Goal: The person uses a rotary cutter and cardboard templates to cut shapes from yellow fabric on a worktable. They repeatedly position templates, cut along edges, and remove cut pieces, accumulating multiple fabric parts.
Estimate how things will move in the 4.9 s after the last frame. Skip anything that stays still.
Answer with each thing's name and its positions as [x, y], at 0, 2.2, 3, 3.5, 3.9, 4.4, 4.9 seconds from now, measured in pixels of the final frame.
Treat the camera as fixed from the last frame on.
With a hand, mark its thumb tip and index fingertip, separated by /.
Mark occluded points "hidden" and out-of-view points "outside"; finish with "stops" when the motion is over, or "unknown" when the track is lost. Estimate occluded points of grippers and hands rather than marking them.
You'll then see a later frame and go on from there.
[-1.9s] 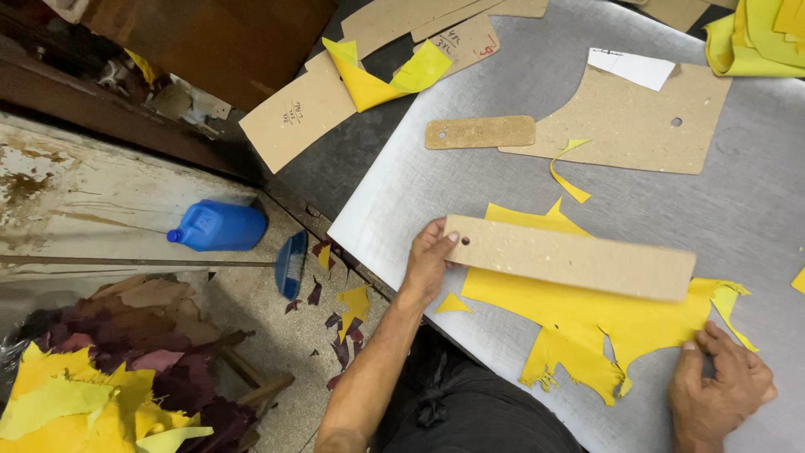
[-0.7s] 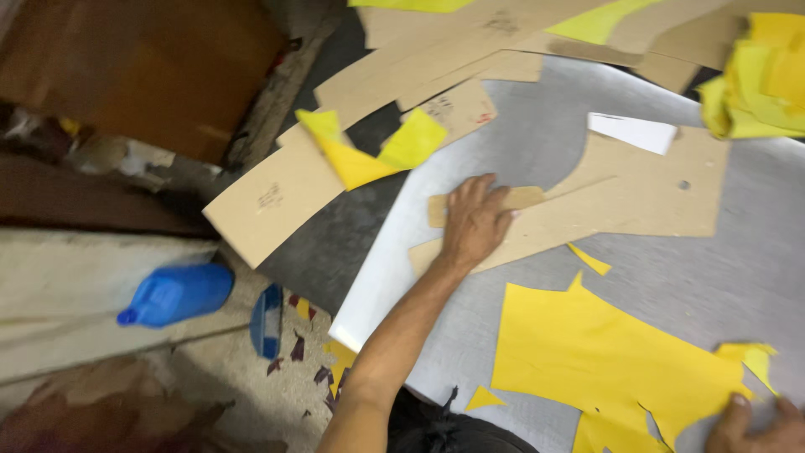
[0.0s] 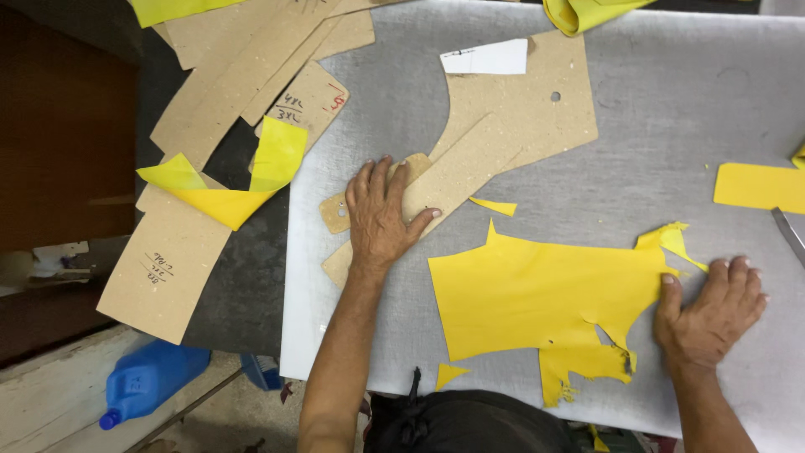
long rectangular cardboard template: [424, 199] [449, 264] stops
very long curved cardboard strip template: [258, 53] [258, 53] [285, 13] [302, 13] stops
metal utility knife: [790, 237] [790, 237] [790, 237] [790, 237] [790, 237] [804, 280] outside
left hand: [437, 214]/[403, 169] [327, 115]/[309, 84] [236, 86]/[253, 58] [332, 172]/[337, 138] [431, 339]/[431, 314] [452, 352]/[450, 329] [469, 349]/[460, 331]

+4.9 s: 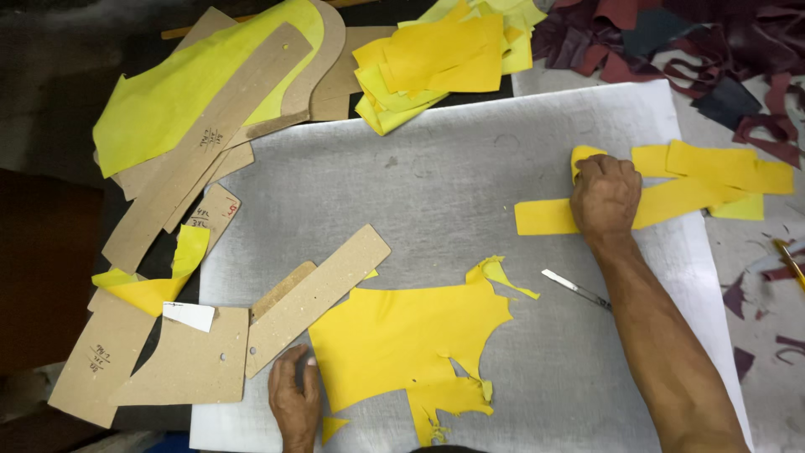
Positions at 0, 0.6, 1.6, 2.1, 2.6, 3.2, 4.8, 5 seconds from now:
long rectangular cardboard template: [317, 299] [317, 299] [317, 299] [317, 299] [317, 299] [317, 299] [317, 299] [335, 266]
short yellow fabric strip: [589, 164] [547, 249] [595, 236] [589, 239] [595, 235] [716, 188] hidden hidden
long yellow fabric strip: [623, 211] [623, 211] [623, 211] [651, 226] [656, 220] [723, 206] hidden hidden
left hand: [316, 359]/[308, 344] [501, 238]/[505, 227] [510, 251]/[514, 234] [507, 250]/[515, 241] [501, 251]/[512, 242] [497, 256]/[504, 252] [279, 345]/[272, 324] [286, 324]/[268, 294]
right hand: [581, 172]/[575, 161] [602, 253]/[597, 237] [638, 226]/[656, 219] [652, 227]/[658, 219] [656, 221]/[663, 209] outside unknown

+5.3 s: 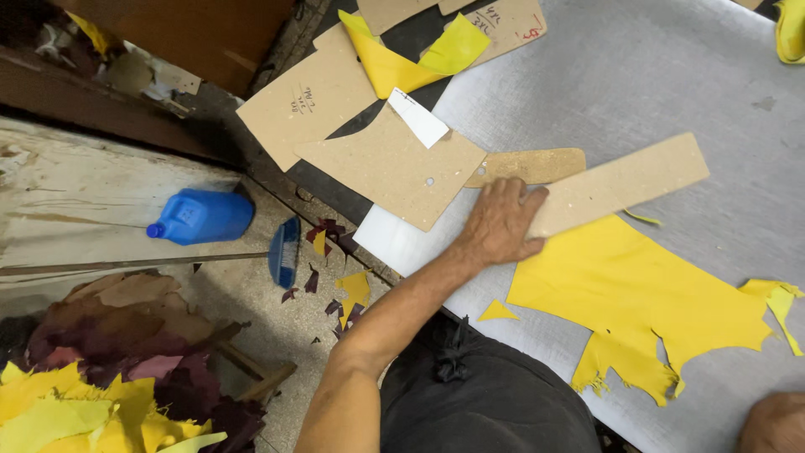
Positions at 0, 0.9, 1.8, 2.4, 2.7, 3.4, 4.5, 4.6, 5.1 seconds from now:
long rectangular cardboard template: [604, 191] [654, 107] stops
small rounded brown template: [528, 166] [526, 162] [543, 155] [601, 254] [610, 288] [605, 280] [594, 279] [595, 279] [587, 274]
metal utility knife: hidden hidden outside outside outside [713, 358] [633, 340] [632, 341] [627, 332]
left hand: [538, 240]/[539, 192] [505, 183]/[499, 146] [508, 177]/[516, 152] [558, 264]/[572, 245] [566, 302]/[582, 278] [516, 275]/[530, 260] [516, 274]/[526, 265] [516, 271]/[525, 266] [512, 264]/[522, 257]
right hand: [756, 375]/[778, 360] [760, 333]/[773, 315] outside outside outside [711, 359]/[719, 346] [642, 333]/[650, 318] [642, 335]/[649, 320] [638, 321]/[647, 307]

